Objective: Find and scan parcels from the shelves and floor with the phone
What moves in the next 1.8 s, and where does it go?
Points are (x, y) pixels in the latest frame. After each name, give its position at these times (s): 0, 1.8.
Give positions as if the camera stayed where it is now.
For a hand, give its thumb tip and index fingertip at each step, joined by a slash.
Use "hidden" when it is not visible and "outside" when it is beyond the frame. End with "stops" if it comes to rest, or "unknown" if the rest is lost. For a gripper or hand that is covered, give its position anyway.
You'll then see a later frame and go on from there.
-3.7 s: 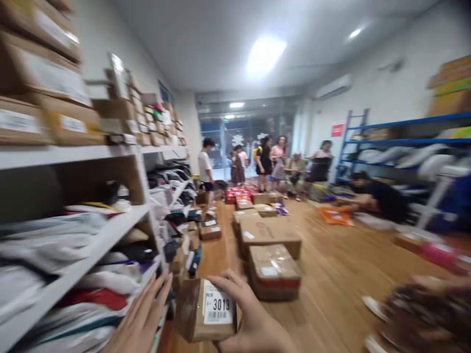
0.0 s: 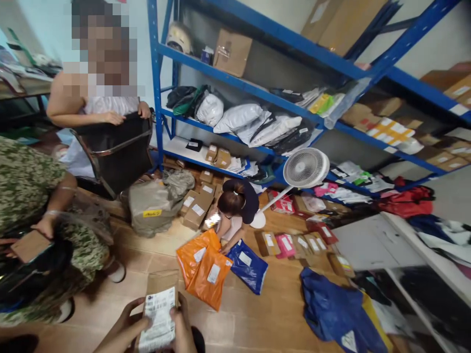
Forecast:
small brown cardboard parcel labeled 3013: (159, 314) outside
left hand: (155, 312)/(144, 298) outside/(248, 343)
right hand: (173, 308)/(172, 289) (281, 346)/(266, 325)

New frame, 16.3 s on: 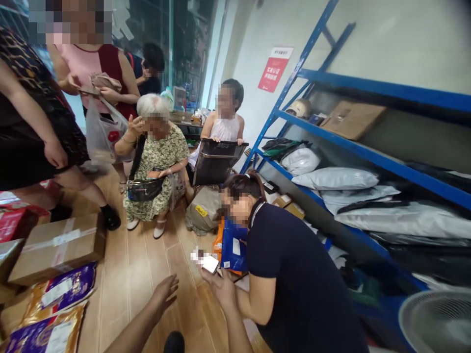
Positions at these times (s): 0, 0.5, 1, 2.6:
smartphone with bright screen: (205, 261) (204, 258) (186, 261) hidden
left hand: (174, 272)/(177, 273) (187, 254)/(190, 254) (168, 246)/(169, 248) unknown

